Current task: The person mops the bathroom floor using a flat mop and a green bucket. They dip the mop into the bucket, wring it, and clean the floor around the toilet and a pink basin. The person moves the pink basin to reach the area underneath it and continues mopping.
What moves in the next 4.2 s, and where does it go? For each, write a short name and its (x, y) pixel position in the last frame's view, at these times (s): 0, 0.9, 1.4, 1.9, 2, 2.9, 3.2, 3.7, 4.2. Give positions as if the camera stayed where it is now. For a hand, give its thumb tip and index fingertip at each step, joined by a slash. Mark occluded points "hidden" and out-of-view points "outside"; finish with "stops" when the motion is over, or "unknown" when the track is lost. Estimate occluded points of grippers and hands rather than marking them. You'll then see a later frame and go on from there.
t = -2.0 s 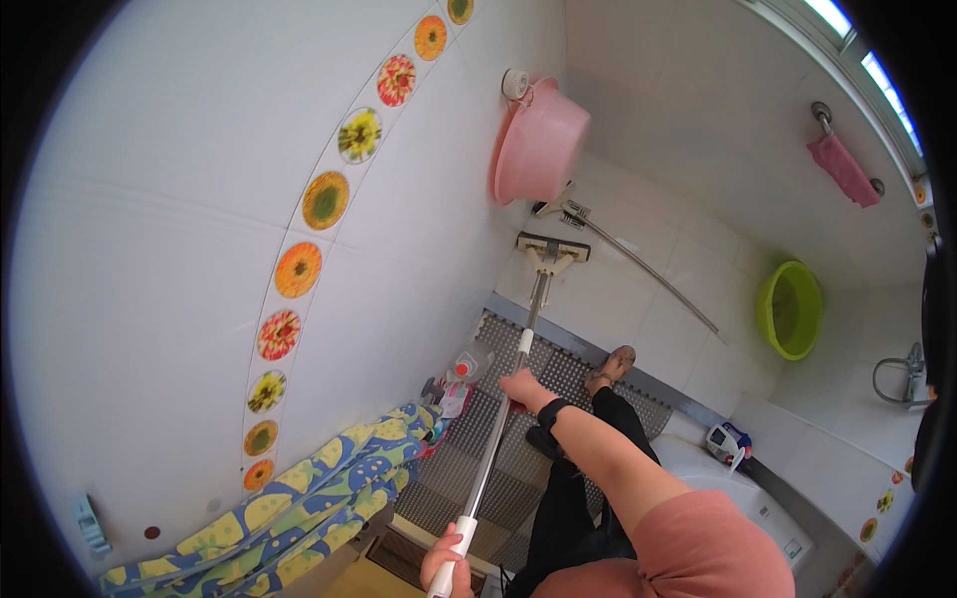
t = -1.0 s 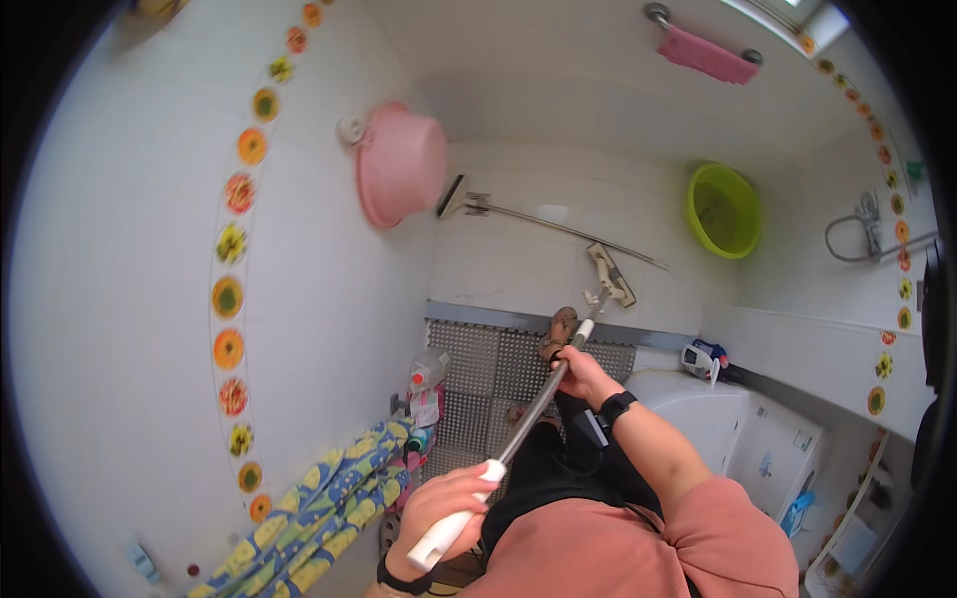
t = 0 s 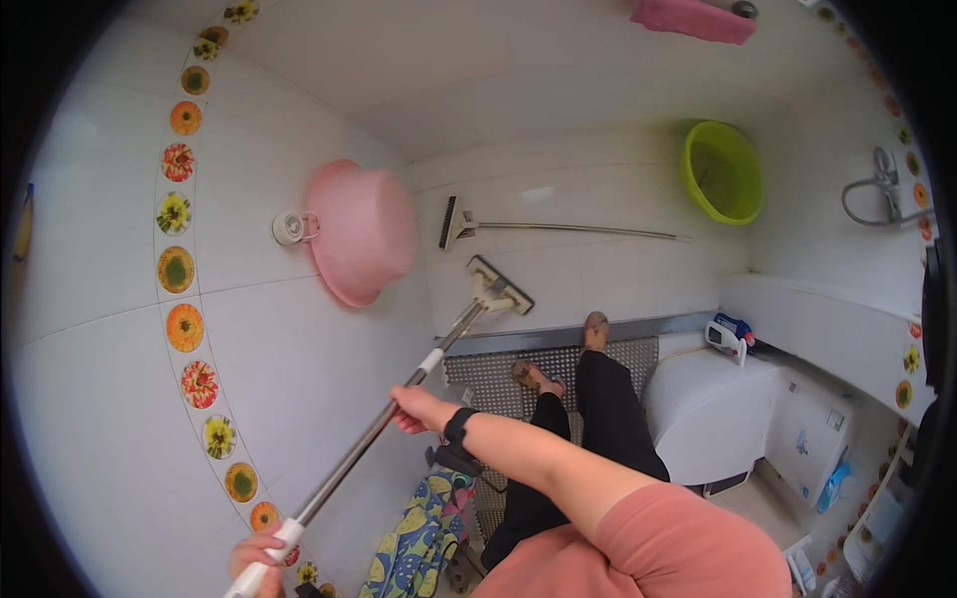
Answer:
flat mop with white grip: (425, 369) (390, 328) (376, 343) (392, 327) (391, 328) (384, 337) (386, 331) (388, 334) (412, 322)
long-handled floor brush with black bristles: (561, 227) (561, 227) (540, 226) (531, 173) (530, 178) (394, 123) (378, 125) (383, 123) (407, 193)
left hand: (274, 566)/(265, 552) (191, 401)/(191, 391) (209, 383)/(214, 373) (235, 359)/(237, 346) (237, 358)/(239, 345) (292, 371)/(307, 365) (291, 379)/(304, 369) (283, 384)/(298, 371) (314, 357)/(325, 332)
right hand: (392, 389)/(394, 410) (534, 185)/(535, 187) (547, 224)/(547, 223) (542, 171)/(543, 171) (543, 176)/(544, 177) (427, 152)/(421, 151) (410, 150)/(404, 151) (416, 148)/(408, 144) (459, 303)/(452, 291)

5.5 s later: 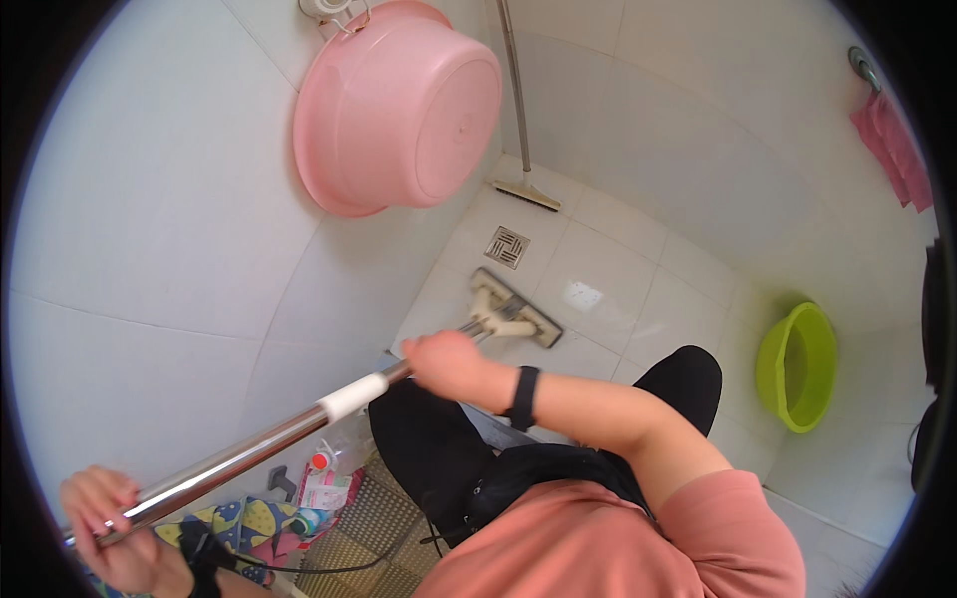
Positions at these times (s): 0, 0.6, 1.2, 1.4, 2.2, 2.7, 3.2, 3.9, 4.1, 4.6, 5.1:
flat mop with white grip: (344, 402) (560, 320) (707, 238) (631, 249) (398, 417) (432, 377) (359, 476) (362, 407) (343, 490) (393, 376) (339, 502)
left hand: (82, 514)/(105, 524) (161, 349)/(198, 345) (670, 141)/(681, 137) (460, 190)/(487, 169) (97, 545)/(116, 549) outside unknown
right hand: (424, 363)/(426, 357) (606, 320)/(609, 313) (727, 293)/(734, 292) (676, 272)/(681, 275) (471, 369)/(473, 366) (487, 299)/(485, 298) (426, 390)/(424, 387) (419, 339)/(420, 335) (399, 405)/(398, 400) (457, 302)/(457, 295) (400, 419)/(401, 412)

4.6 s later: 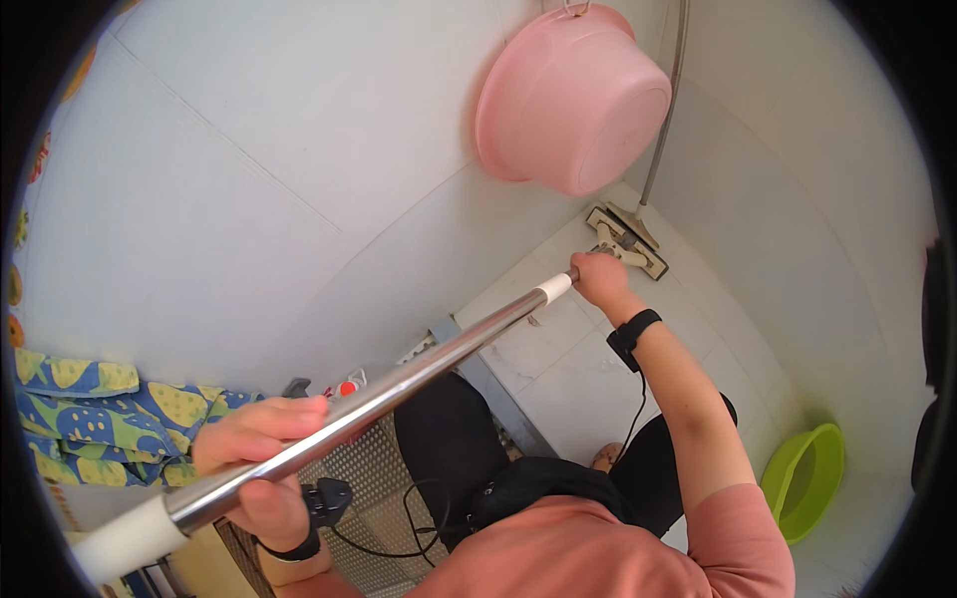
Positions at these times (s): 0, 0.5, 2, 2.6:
flat mop with white grip: (535, 298) (418, 402) (573, 296) (493, 354)
right hand: (572, 278)/(575, 272) (483, 361)/(486, 354) (598, 270)/(600, 268) (531, 322)/(532, 319)

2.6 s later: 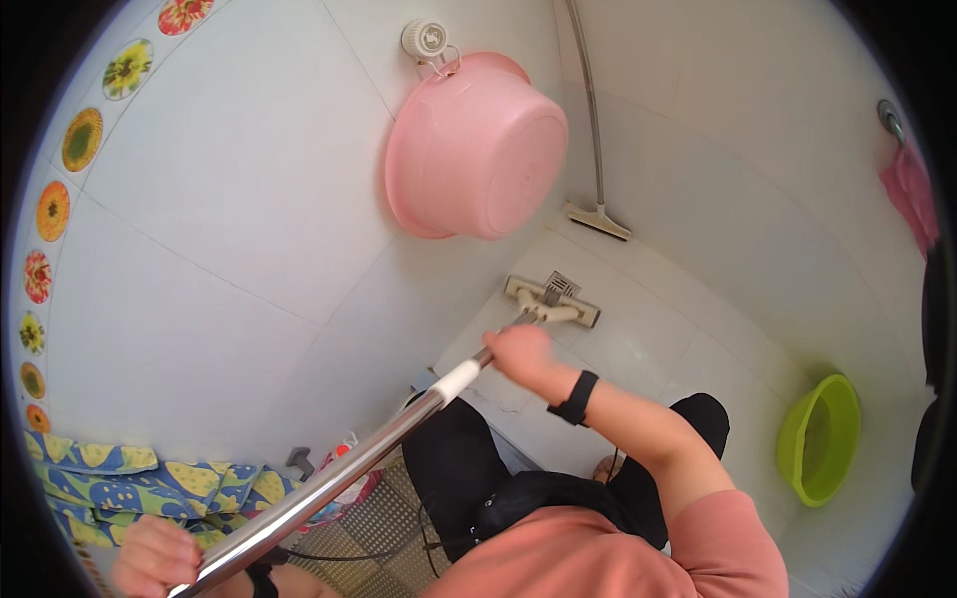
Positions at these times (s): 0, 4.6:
right hand: (499, 351)/(500, 348) (731, 245)/(722, 212)

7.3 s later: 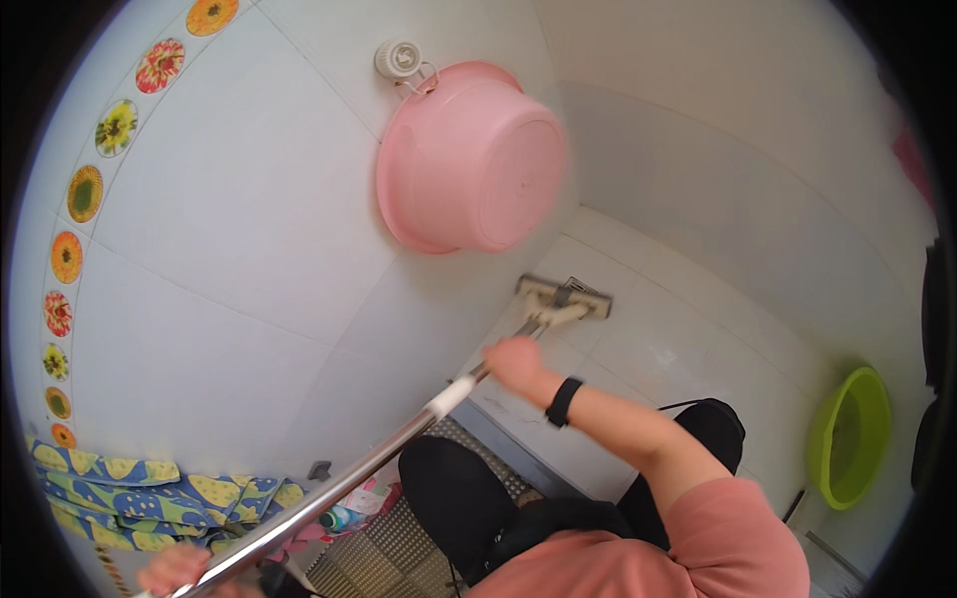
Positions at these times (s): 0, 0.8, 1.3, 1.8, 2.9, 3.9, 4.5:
flat mop with white grip: (441, 405) (539, 342) (546, 386) (732, 315) (532, 354) (560, 571) (336, 510)
left hand: (157, 581)/(170, 576) (218, 525)/(231, 511) (119, 504)/(146, 510) (591, 205)/(622, 203) (287, 593)/(283, 557) unknown
right hand: (496, 359)/(497, 358) (580, 313)/(582, 313) (605, 357)/(605, 356) (773, 379)/(777, 376) (608, 305)/(606, 300) (659, 467)/(667, 455) (432, 473)/(436, 485)

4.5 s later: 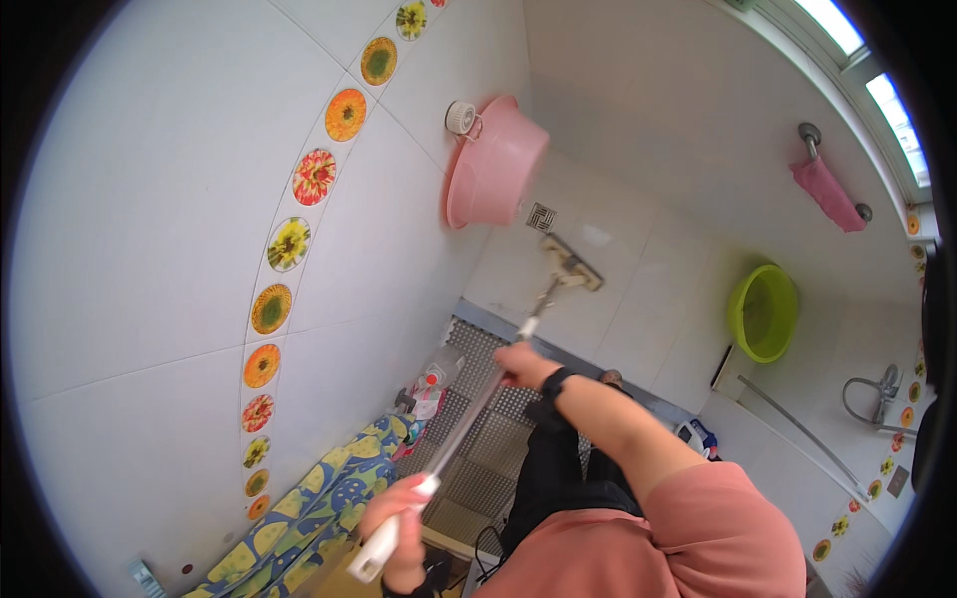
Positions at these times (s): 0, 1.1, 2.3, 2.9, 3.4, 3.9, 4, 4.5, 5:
flat mop with white grip: (505, 365) (509, 413) (574, 363) (519, 338) (487, 325) (492, 331) (520, 344) (638, 369) (495, 325)
left hand: (414, 509)/(413, 504) (451, 585)/(444, 580) (423, 387)/(426, 383) (240, 430)/(240, 408) (282, 383)/(277, 376) (279, 469)/(284, 469) (294, 495)/(291, 489) (543, 431)/(553, 428) (269, 437)/(268, 425)
right hand: (496, 355)/(499, 360) (477, 420)/(479, 434) (539, 340)/(529, 346) (451, 312)/(440, 323) (439, 305)/(433, 314) (437, 303)/(432, 310) (463, 313)/(457, 318) (620, 340)/(619, 343) (433, 307)/(424, 316)

